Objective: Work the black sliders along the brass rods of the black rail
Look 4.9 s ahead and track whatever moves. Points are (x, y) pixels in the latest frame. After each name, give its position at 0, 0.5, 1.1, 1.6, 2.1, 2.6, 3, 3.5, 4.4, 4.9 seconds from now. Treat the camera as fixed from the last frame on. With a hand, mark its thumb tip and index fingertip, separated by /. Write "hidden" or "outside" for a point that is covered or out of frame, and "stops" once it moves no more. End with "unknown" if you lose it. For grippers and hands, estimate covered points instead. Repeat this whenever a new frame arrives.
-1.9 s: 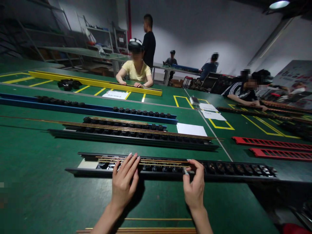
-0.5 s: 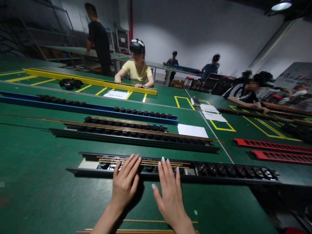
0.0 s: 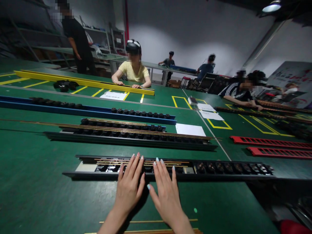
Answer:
left hand: (143, 174)/(145, 158) (149, 179)/(152, 163) (150, 177)/(153, 162) (150, 178)/(153, 162) (149, 177)/(153, 162) (150, 177)/(153, 162) (152, 178)/(152, 162) stops
right hand: (152, 183)/(154, 164) (153, 183)/(154, 164) (159, 179)/(163, 160) (164, 174)/(171, 158) (164, 173)/(174, 158) (168, 171)/(182, 157) (171, 170)/(186, 157) (164, 174)/(175, 158) (154, 181)/(157, 162) (150, 186)/(153, 165)

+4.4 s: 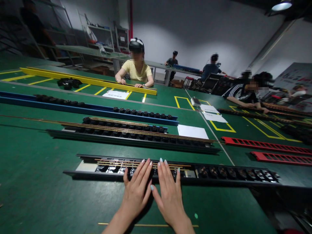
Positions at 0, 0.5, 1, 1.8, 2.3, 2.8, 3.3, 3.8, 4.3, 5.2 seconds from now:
left hand: (153, 181)/(153, 165) (152, 182)/(153, 166) (152, 182)/(153, 166) (143, 177)/(142, 163) (142, 176)/(143, 162) (145, 178)/(143, 163) (137, 174)/(132, 160) (133, 171)/(125, 157) (123, 167)/(112, 153) (121, 166)/(112, 152)
right hand: (155, 185)/(158, 165) (150, 190)/(154, 168) (148, 190)/(152, 169) (148, 189)/(151, 168) (149, 190)/(152, 169) (149, 190)/(152, 169) (148, 190)/(152, 169) (149, 189)/(152, 168) stops

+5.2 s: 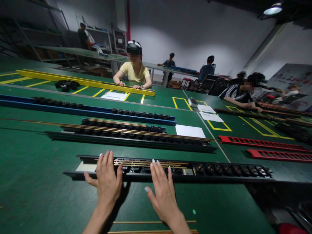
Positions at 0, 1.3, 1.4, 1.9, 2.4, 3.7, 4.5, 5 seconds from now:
left hand: (120, 166)/(111, 152) (133, 172)/(131, 157) (133, 172)/(131, 157) (137, 174)/(137, 159) (140, 175)/(140, 159) (150, 181)/(151, 164) (145, 181)/(146, 163) (145, 179)/(140, 161)

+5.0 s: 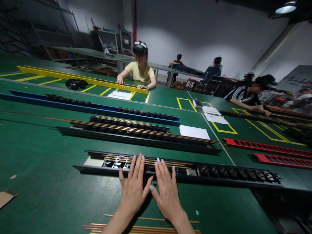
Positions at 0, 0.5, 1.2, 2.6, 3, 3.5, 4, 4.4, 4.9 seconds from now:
left hand: (149, 176)/(145, 159) (146, 173)/(141, 157) (142, 170)/(135, 155) (124, 159)/(113, 147) (124, 160)/(114, 147) (126, 160)/(117, 147) (130, 163)/(124, 148) (132, 164)/(127, 150) (135, 166)/(132, 152)

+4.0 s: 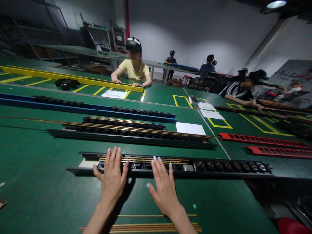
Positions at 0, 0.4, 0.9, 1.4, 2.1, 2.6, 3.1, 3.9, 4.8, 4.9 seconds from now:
left hand: (127, 162)/(120, 148) (129, 164)/(123, 150) (131, 166)/(128, 151) (134, 167)/(130, 152) (135, 169)/(135, 154) (137, 168)/(136, 154) (139, 170)/(140, 155) (144, 171)/(145, 156) (154, 149)/(147, 156) unknown

